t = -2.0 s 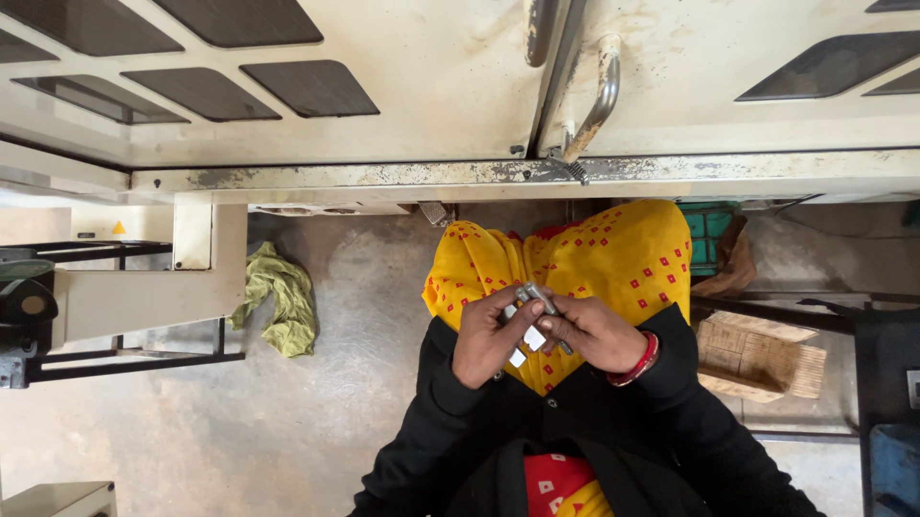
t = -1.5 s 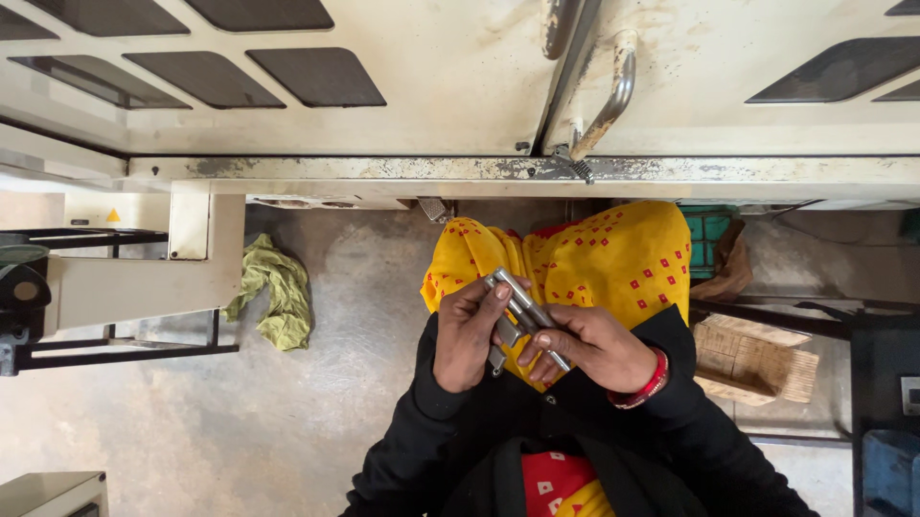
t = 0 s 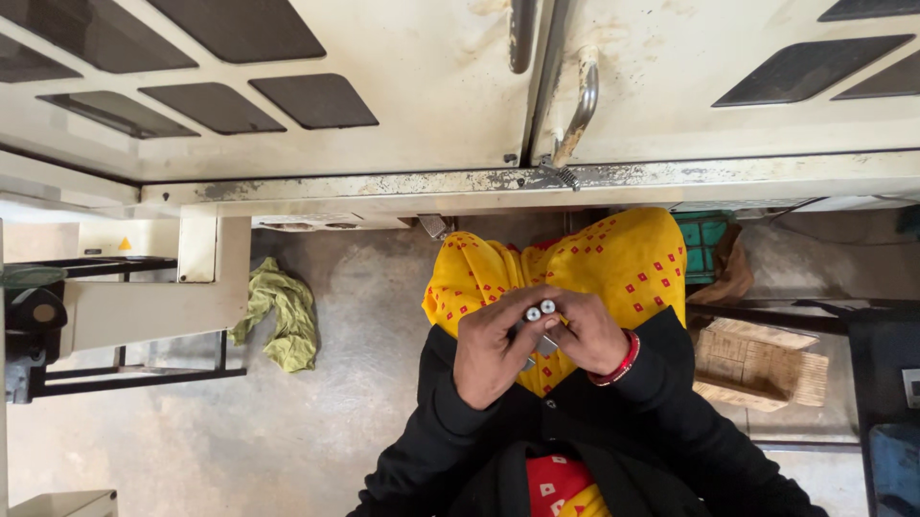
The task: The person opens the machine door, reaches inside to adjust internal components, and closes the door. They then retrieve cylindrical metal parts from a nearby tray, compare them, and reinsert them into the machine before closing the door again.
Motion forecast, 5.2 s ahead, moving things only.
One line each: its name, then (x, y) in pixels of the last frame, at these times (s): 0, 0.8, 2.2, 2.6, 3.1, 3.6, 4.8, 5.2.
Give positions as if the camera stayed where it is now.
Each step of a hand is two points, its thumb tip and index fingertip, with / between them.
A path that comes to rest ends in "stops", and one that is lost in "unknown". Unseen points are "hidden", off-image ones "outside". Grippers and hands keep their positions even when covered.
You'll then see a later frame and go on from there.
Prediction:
pair of shiny machined steel rods: (540, 313) (533, 297) (894, 410) outside outside outside hidden hidden
flat U-shaped metal gauge: (540, 349) (493, 330) (654, 319) (672, 312) (710, 319) (704, 323) (711, 333) (694, 349)
left hand: (551, 319)/(549, 290) (478, 276)/(507, 270) (655, 288)/(662, 274) (668, 288)/(672, 274) (706, 298)/(706, 287) (701, 303)/(702, 294) (699, 317)/(711, 303) (673, 324)/(685, 316)
right hand: (543, 320)/(531, 304) (548, 323)/(541, 289) (892, 443)/(895, 439) outside outside outside (911, 413)/outside (702, 346)/(704, 337)

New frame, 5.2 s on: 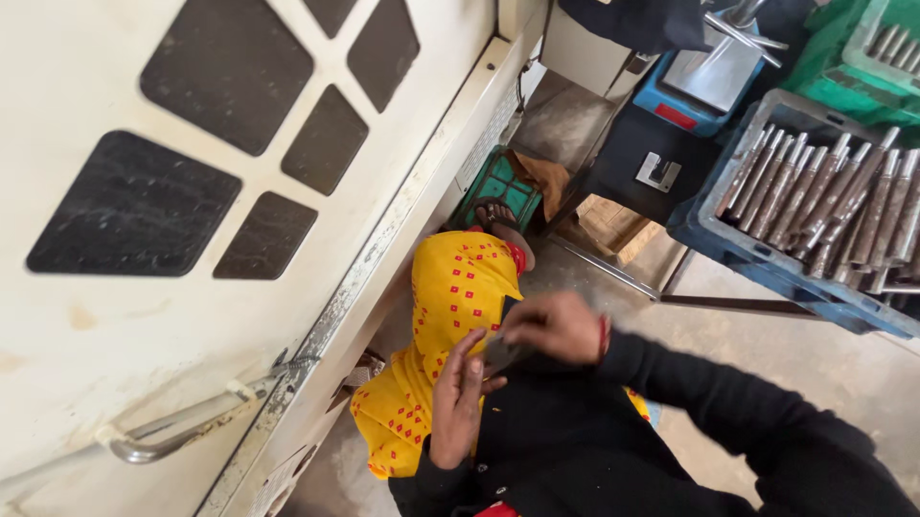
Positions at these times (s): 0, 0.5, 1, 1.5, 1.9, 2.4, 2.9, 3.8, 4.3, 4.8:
flat U-shaped metal gauge: (503, 352) (635, 149) (645, 161) stops
brown steel rod with machined tip: hidden hidden hidden hidden (767, 176) (741, 160) (421, 392) (368, 506) (404, 467) (335, 466)
brown steel rod with machined tip: hidden hidden hidden hidden (782, 180) (759, 157) (432, 386) (379, 494) (415, 457) (340, 452)
left hand: (473, 356)/(482, 330) (438, 386)/(448, 366) (449, 375)/(455, 357) (450, 383)/(456, 363) (454, 382)/(462, 363) (450, 386)/(458, 366) (413, 404)/(377, 373) (372, 438)/(354, 427) (379, 419)/(368, 402) (341, 453)/(335, 431)
right hand: (515, 332)/(511, 322) (629, 168)/(637, 159) (809, 147)/(818, 145) (777, 148)/(801, 137) (782, 150)/(796, 131) (756, 141)/(743, 142) (412, 395)/(397, 390) (368, 510)/(340, 504) (379, 501)/(353, 506) (402, 435)/(372, 466)

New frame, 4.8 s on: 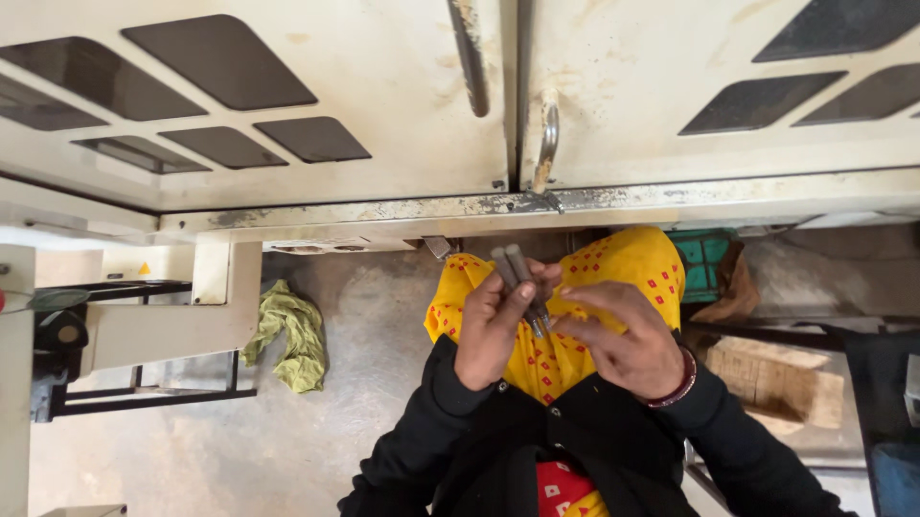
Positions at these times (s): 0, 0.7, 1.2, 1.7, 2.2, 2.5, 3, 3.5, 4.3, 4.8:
brown steel rod with machined tip: (515, 287) (507, 256) (512, 81) (537, 104) (568, 74) (563, 81) (556, 93) (549, 104) (511, 118) (463, 130)
brown steel rod with machined tip: (529, 284) (578, 259) (604, 149) (588, 143) (603, 139) (614, 151) (594, 171) (576, 156) (590, 145) (570, 155)
left hand: (530, 286)/(542, 268) (517, 266)/(527, 242) (538, 81)/(524, 33) (553, 97)/(520, 22) (585, 90)/(553, 34) (596, 93)/(575, 76) (598, 113)/(582, 93) (572, 107)/(551, 67) (547, 105)/(546, 87) (504, 123)/(511, 105)
right hand: (585, 327)/(557, 319) (564, 278)/(557, 269) (588, 134)/(568, 125) (585, 129)/(560, 115) (618, 124)/(583, 122) (645, 116)/(603, 135) (609, 169)/(578, 143) (597, 162)/(561, 141) (587, 164)/(555, 156) (564, 166)/(532, 173)

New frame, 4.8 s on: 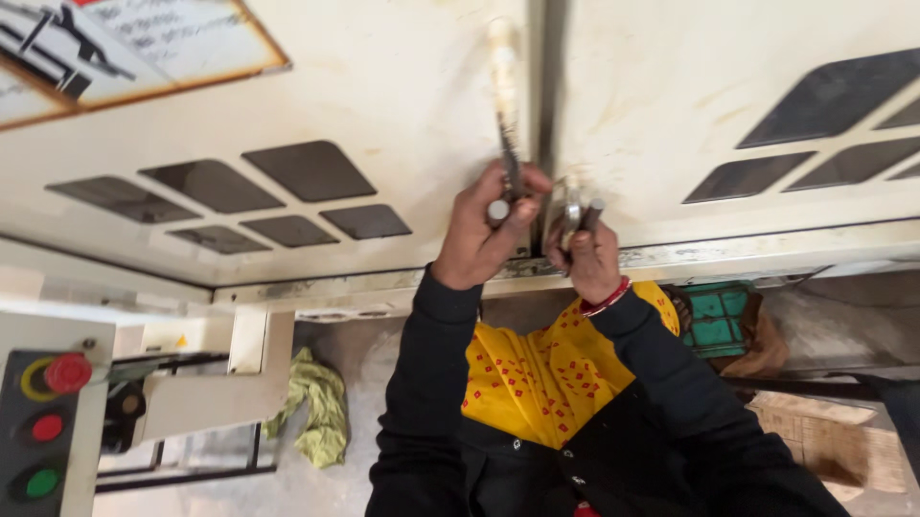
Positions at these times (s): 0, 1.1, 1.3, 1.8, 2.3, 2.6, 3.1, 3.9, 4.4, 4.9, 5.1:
brown steel rod with machined tip: (499, 210) (444, 221) (428, 221) (368, 233) (313, 243) (293, 245) (283, 246) stops
brown steel rod with machined tip: (588, 224) (590, 205) (589, 206) (591, 207) (593, 209) (595, 209) (594, 215) stops
cream sliding machine door with windows: (316, 165) (322, 171) (309, 173) (245, 186) (191, 200) (171, 207) (168, 210) (165, 222) stops
cream sliding machine door with chrome handle: (740, 129) (749, 145) (756, 143) (742, 141) (733, 147) (727, 148) (713, 146) (688, 151) stops
left hand: (534, 204)/(537, 188) (480, 197)/(478, 199) (461, 200)/(460, 202) (376, 202)/(386, 204) (299, 206)/(314, 208) (269, 212)/(290, 212) (258, 212)/(278, 216) (260, 211)/(279, 205) stops

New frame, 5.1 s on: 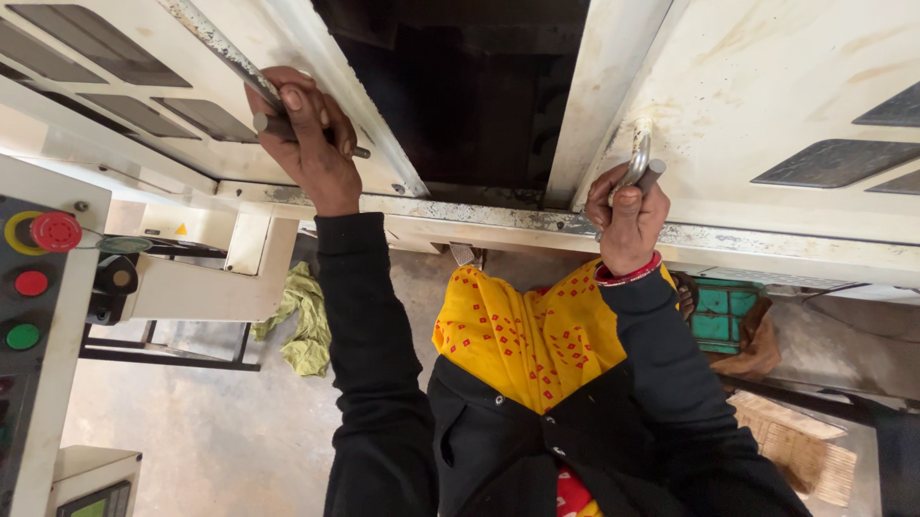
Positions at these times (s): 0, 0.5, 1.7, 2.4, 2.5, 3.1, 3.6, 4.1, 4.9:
brown steel rod with machined tip: (305, 135) (305, 137) (291, 131) (280, 66) (263, 35) (244, 81) (254, 83) stops
brown steel rod with machined tip: (645, 181) (647, 181) (644, 182) (634, 180) (632, 182) (628, 186) (634, 184) stops
cream sliding machine door with windows: (172, 86) (171, 87) (181, 82) (202, 70) (196, 68) (219, 57) (198, 76) (189, 76) (189, 78)
cream sliding machine door with chrome handle: (793, 119) (792, 119) (802, 123) (844, 120) (841, 121) (843, 125) (836, 123) stops
left hand: (286, 90)/(305, 89) (286, 90)/(304, 85) (285, 85)/(302, 91) (287, 40)/outside (266, 7)/outside (249, 24)/(269, 32) (261, 29)/(283, 34) stops
right hand: (633, 195)/(603, 193) (634, 194)/(603, 192) (630, 195)/(598, 197) (622, 190)/(591, 195) (617, 191)/(587, 194) (614, 194)/(585, 197) (621, 193)/(592, 193) stops

